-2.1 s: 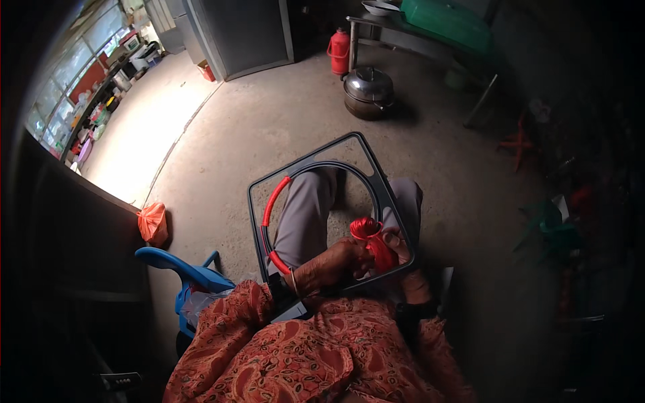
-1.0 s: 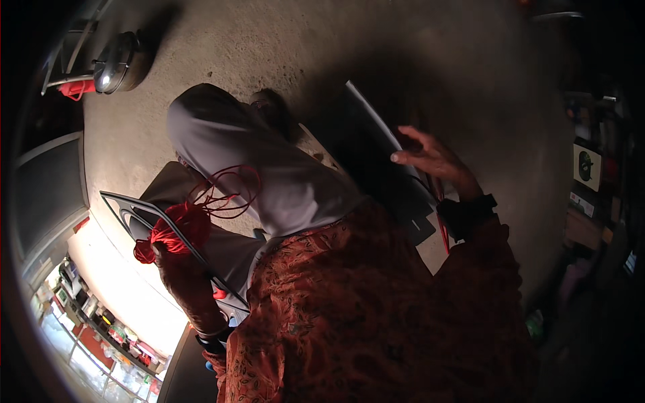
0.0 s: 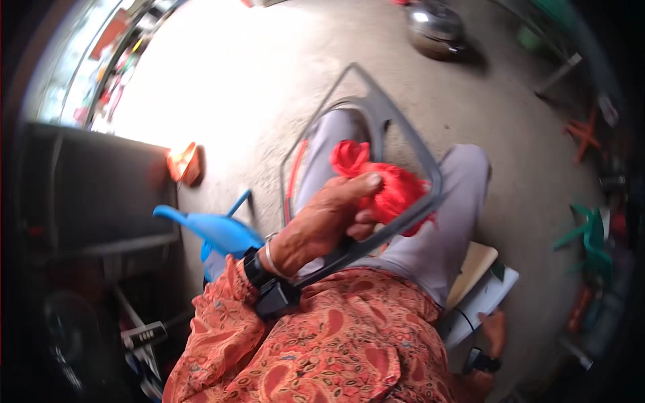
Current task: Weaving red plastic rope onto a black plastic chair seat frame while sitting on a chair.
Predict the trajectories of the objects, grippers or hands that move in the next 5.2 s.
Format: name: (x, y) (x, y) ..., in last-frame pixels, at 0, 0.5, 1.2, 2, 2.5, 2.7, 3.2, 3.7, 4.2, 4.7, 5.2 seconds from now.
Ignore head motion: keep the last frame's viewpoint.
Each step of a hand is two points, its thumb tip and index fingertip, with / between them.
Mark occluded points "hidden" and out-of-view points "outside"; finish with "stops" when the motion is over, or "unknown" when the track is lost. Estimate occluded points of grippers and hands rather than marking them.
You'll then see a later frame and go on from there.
black plastic chair seat frame: (355, 181) (323, 176) (327, 163) (354, 172) (348, 177) (345, 179) (349, 176) (353, 177) (341, 170) (343, 169) (348, 167)
red plastic rope bundle: (388, 187) (366, 175) (382, 177) (386, 192) (393, 189) (385, 176) (380, 168) (380, 155) (505, 198) (546, 229) (401, 197)
left hand: (375, 174)/(375, 187) (368, 164)/(370, 182) (367, 161)/(381, 186) (371, 167)/(378, 201) (371, 170)/(399, 192) (361, 161)/(398, 187) (381, 202)/(395, 193) (393, 206)/(403, 203) (373, 190)/(383, 189) (375, 182)/(384, 187) (381, 191)/(392, 198)
right hand: (482, 306)/(487, 304) (416, 156)/(406, 159) (403, 164)/(398, 164) (399, 184)/(367, 191) (401, 164)/(372, 164) (401, 152)/(383, 149) (406, 137)/(383, 139) (405, 153)/(389, 152) (525, 164)/(514, 167) (558, 209)/(551, 220) (387, 193)/(378, 189)

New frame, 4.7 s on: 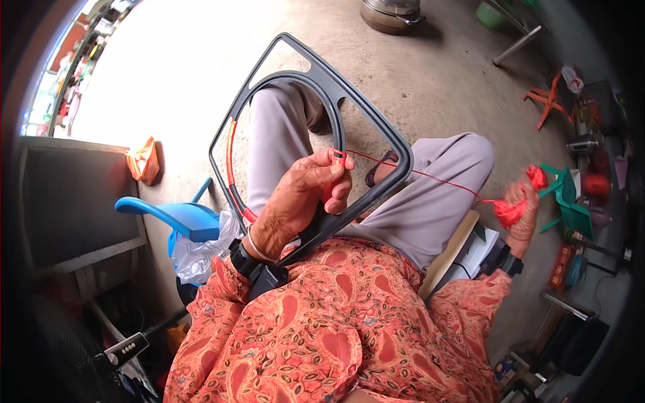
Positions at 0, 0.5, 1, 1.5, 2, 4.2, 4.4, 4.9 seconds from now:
red plastic rope bundle: (518, 199) (368, 176) (373, 158) (390, 166) (395, 167) (389, 153) (486, 165) (512, 174)
left hand: (340, 162)/(350, 167) (348, 170)/(359, 177) (336, 159)/(346, 164) (332, 151)/(338, 161) (329, 152)/(342, 161) (315, 145)/(350, 169) (305, 145)/(338, 169) (331, 151)/(340, 173)
right hand: (529, 180)/(522, 191) (353, 173)/(343, 170) (362, 158)/(375, 170) (374, 157)/(382, 168) (388, 151)/(383, 166) (410, 135)/(389, 133) (514, 138)/(497, 145) (518, 144)/(519, 165)

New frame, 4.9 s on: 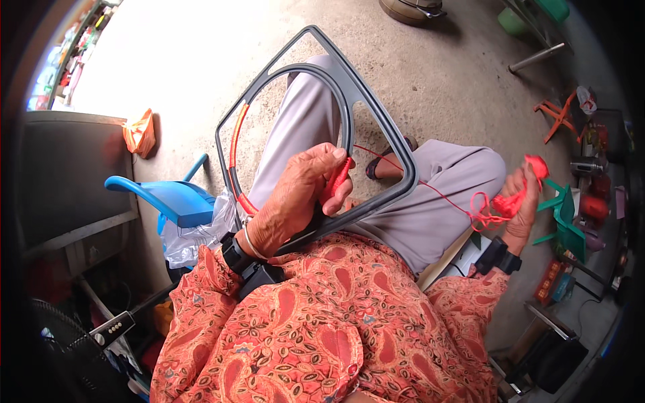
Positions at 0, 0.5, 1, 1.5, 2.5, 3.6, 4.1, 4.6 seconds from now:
red plastic rope bundle: (518, 191) (377, 163) (348, 148) (354, 154) (355, 168) (533, 203) (380, 176) (390, 182)
left hand: (339, 145)/(345, 169) (339, 153)/(350, 178) (353, 159)/(357, 163) (344, 153)/(352, 159) (321, 140)/(347, 153) (352, 165)/(366, 170) (347, 162)/(358, 172) (347, 152)/(365, 162)
right hand: (530, 162)/(527, 184) (396, 169)/(379, 152) (351, 150)/(344, 128) (365, 146)/(366, 132) (356, 155)/(335, 141) (552, 195)/(543, 194) (394, 159)/(388, 178) (386, 176)/(396, 196)

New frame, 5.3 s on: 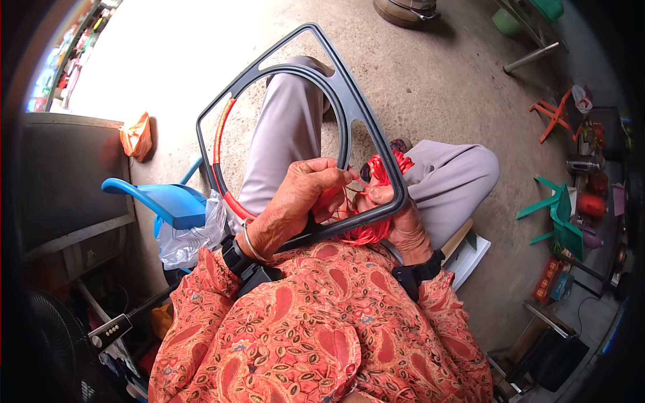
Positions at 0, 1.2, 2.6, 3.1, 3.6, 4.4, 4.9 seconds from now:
black plastic chair seat frame: (299, 143) (291, 143) outside (230, 45) (114, 186) (192, 226) (193, 209)
red plastic rope bundle: (381, 193) (408, 174) (477, 124) (458, 146) (473, 212) (288, 157) (285, 183)
left hand: (347, 175)/(350, 181) (340, 161)/(353, 179) (418, 91)/(426, 99) (345, 138)/(368, 138) (237, 289)/(276, 263) (246, 236)/(264, 223) (252, 193)/(267, 181)
right hand: (374, 194)/(377, 193) (397, 170)/(395, 177) (459, 122)/(455, 111) (430, 163)/(421, 162) (490, 281)/(422, 223) (282, 149)/(278, 170) (274, 181)/(273, 183)

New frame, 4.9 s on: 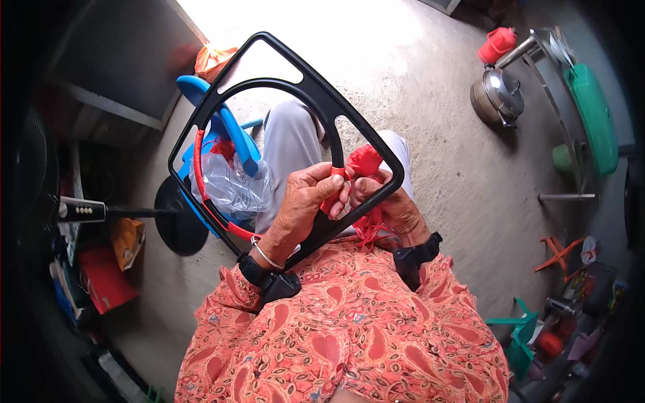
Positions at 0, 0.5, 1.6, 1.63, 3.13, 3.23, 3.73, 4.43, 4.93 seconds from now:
black plastic chair seat frame: (277, 156) (278, 162) (270, 169) (271, 168) (272, 177) (274, 176) (278, 183) (287, 180) (277, 178)
red plastic rope bundle: (367, 186) (370, 192) (371, 206) (370, 204) (325, 199) stops
cream-colored board: hidden hidden hidden hidden hidden hidden hidden (432, 295) (429, 239)
left hand: (342, 177)/(353, 176) (342, 188)/(352, 184) (331, 190)/(343, 198) (330, 190)/(343, 198) (321, 198)/(327, 208) (324, 200)/(330, 212) (311, 192)/(331, 199) (309, 184)/(327, 198) (311, 191)/(327, 198)
right hand: (361, 180)/(355, 180) (364, 187)/(358, 186) (374, 207)/(362, 189) (373, 204)/(361, 185) (339, 191)/(339, 184) (338, 184)/(341, 178) (418, 188)/(410, 179) (429, 301)/(428, 301) (425, 259)/(424, 259)

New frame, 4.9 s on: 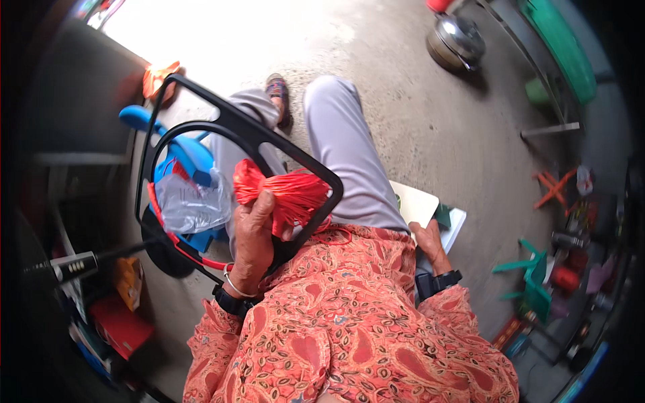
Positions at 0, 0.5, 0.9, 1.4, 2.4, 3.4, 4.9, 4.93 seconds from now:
black plastic chair seat frame: (230, 183) (219, 187) (213, 184) (220, 190) (223, 201) (218, 217) (226, 184) (225, 184)
red plastic rope bundle: (282, 191) (276, 196) (276, 192) (281, 208) (272, 221) (263, 227) (306, 171) (309, 169)
cream-colored board: (414, 205) (395, 212) stops
left hand: (265, 188)/(286, 190) (258, 193)/(284, 195) (258, 189)/(282, 195) (247, 206)/(280, 232) (235, 215)/(278, 212) (249, 254)/(268, 224) (265, 178)/(298, 182) (265, 178)/(298, 182)
right hand: (414, 226)/(414, 226) (432, 150)/(432, 166) (437, 144)/(434, 165) (277, 197)/(259, 209) (313, 278)/(239, 109) (252, 182)/(231, 206) (295, 177)/(291, 180) (296, 175)/(295, 179)

